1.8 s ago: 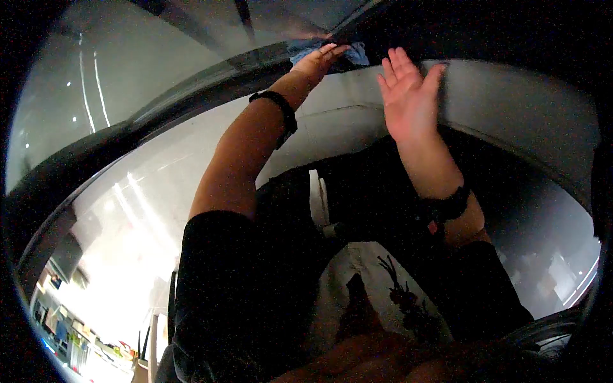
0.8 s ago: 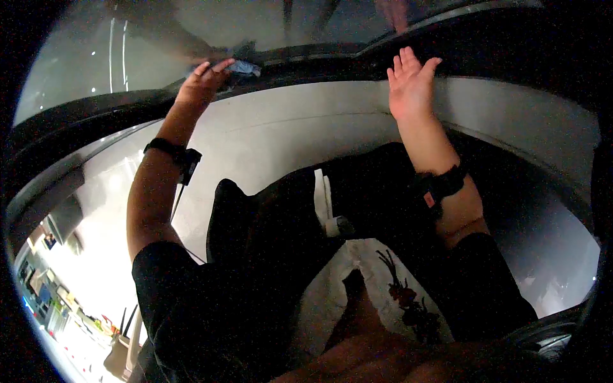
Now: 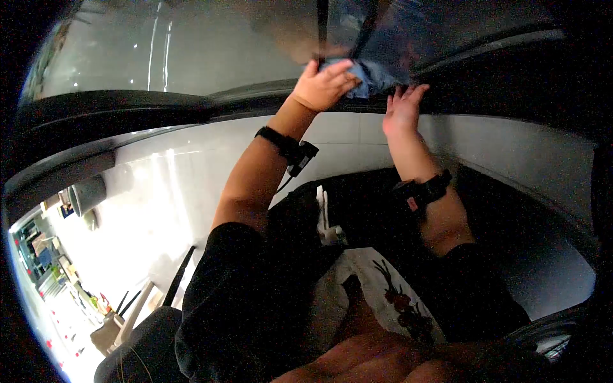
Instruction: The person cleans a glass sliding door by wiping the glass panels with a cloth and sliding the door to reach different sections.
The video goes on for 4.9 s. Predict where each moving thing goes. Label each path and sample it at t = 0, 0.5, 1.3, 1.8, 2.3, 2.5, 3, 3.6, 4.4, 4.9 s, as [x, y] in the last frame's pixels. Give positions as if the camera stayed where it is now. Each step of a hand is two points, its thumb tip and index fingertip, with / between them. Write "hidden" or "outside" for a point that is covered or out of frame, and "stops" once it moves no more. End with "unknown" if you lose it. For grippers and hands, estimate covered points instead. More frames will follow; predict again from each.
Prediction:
blue cleaning cloth: [364, 77] [149, 60] [293, 41] [285, 93] [242, 91] [208, 107] [287, 99] [261, 60] [99, 6] hidden
left hand: [342, 85]/[354, 77] [213, 31]/[157, 28] [286, 63]/[281, 45] [284, 84]/[308, 93] [262, 85]/[248, 77] [212, 93]/[219, 89] [279, 91]/[303, 85] [241, 50]/[274, 39] outside/[104, 6] unknown
right hand: [429, 86]/[416, 85] [431, 89]/[418, 86] [439, 89]/[420, 85] [446, 96]/[424, 86] unknown

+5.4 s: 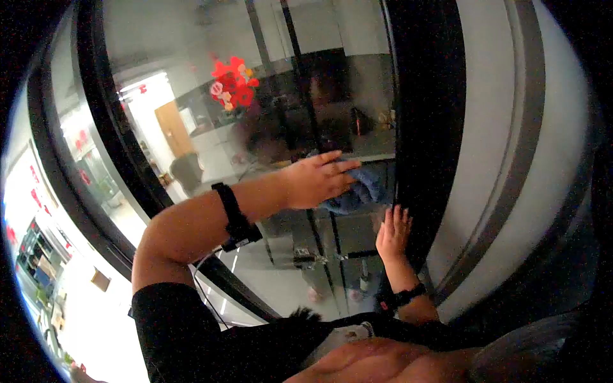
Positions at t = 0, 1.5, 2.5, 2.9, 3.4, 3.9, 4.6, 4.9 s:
blue cleaning cloth: [354, 189] [108, 25] outside [418, 20] hidden hidden [440, 216] [423, 258]
left hand: [322, 196]/[348, 180] [111, 10]/[109, 6] outside [409, 51]/[413, 19] unknown
right hand: [380, 223]/[388, 207] [404, 214]/[415, 195] [377, 217]/[387, 196] [383, 226]/[395, 202] unknown

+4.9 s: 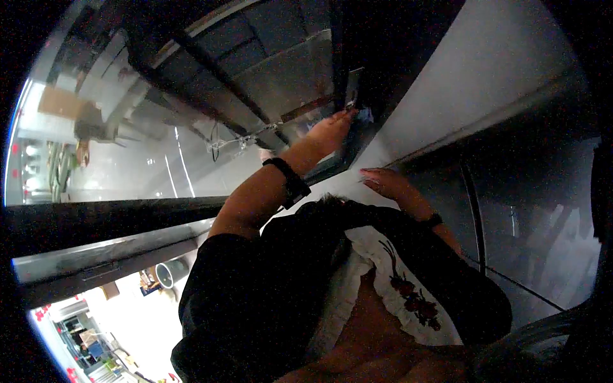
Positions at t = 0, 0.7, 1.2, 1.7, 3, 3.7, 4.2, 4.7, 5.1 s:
blue cleaning cloth: [358, 117] [318, 135] [301, 134] [374, 41] hidden hidden hidden [115, 147] hidden
left hand: [339, 132]/[349, 119] [284, 134]/[315, 129] [303, 164]/[285, 121] [232, 148]/[215, 154] [165, 173]/[132, 187] [173, 181]/[139, 191] [168, 180]/[134, 190] [165, 178]/[132, 187] [160, 186]/[128, 197]
right hand: [367, 182]/[364, 171] [323, 128]/[314, 123] [300, 157]/[293, 116] [372, 45]/[381, 38] unknown

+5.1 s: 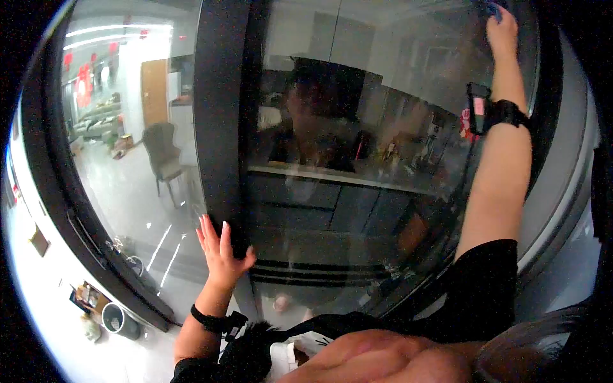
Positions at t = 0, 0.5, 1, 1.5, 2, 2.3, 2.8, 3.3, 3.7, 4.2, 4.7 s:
blue cleaning cloth: [492, 10] [291, 100] [338, 151] [372, 192] [319, 163] [287, 146] [330, 110] [325, 217] [381, 103] [390, 190] [424, 141]
left hand: [246, 245]/[224, 220] [254, 243]/[232, 216] [253, 243]/[235, 214] [248, 243]/[227, 217] [229, 273]/[233, 261] [200, 286]/[203, 276] [182, 293]/[185, 285] [183, 309]/[184, 303] [191, 305]/[192, 299] [168, 301]/[169, 291] [187, 247]/[195, 234]
right hand: [490, 12]/[492, 1] [332, 120]/[315, 119] [464, 23]/[451, 10] [395, 198]/[390, 197] [344, 30]/[337, 26] [306, 159]/[294, 159] [345, 122]/[331, 117] [334, 224]/[330, 223] [390, 115]/[383, 106] [394, 190]/[384, 187] [424, 157]/[421, 141]

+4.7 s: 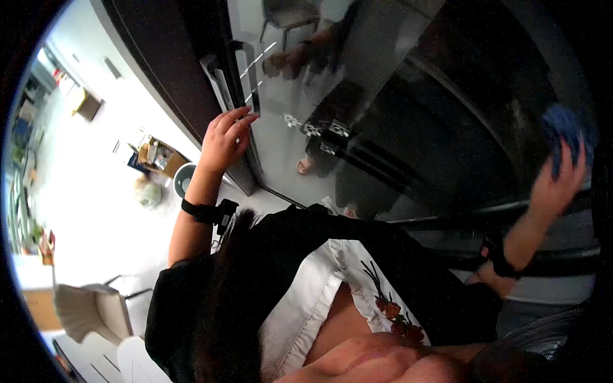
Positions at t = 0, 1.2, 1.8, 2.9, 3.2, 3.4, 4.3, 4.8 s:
blue cleaning cloth: [565, 132] [430, 99] [555, 59] outside hidden hidden hidden hidden
black-framed glass sliding door with silver handle: [421, 101] [421, 101] [421, 101] [421, 101] [480, 40] [475, 36] [520, 26] outside
left hand: [243, 128]/[254, 114] [138, 82]/[127, 76] [132, 78]/[119, 75] [225, 107]/[224, 79] [262, 110]/[254, 74] [275, 104]/[264, 76] [277, 95]/[266, 87] [274, 97]/[262, 89]
right hand: [556, 148]/[563, 129] [434, 120]/[429, 117] [550, 83]/[552, 65] [460, 27]/[437, 4] unknown

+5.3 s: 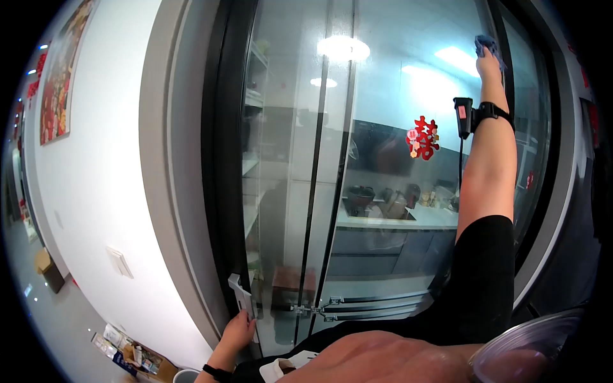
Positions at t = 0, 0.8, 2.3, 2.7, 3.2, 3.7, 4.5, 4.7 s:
blue cleaning cloth: [488, 48] hidden [404, 276] [421, 286] [419, 318] [423, 314] [430, 307] [436, 334]
black-framed glass sliding door with silver handle: [359, 191] [351, 232] [404, 269] [415, 271] [437, 280] [440, 294] [450, 275] [456, 289]
left hand: [255, 323]/[246, 319] [256, 319]/[250, 315] [317, 309]/[321, 289] [339, 307]/[352, 296] [345, 302]/[361, 299] [363, 298]/[374, 297] [388, 297]/[399, 299] [391, 302]/[402, 302]
right hand: [481, 57]/[483, 43] [443, 67]/[444, 61] [396, 284]/[399, 282] [413, 295]/[418, 286] [411, 316]/[426, 311] [396, 320]/[398, 317] [422, 309]/[433, 313] [423, 340]/[434, 345]

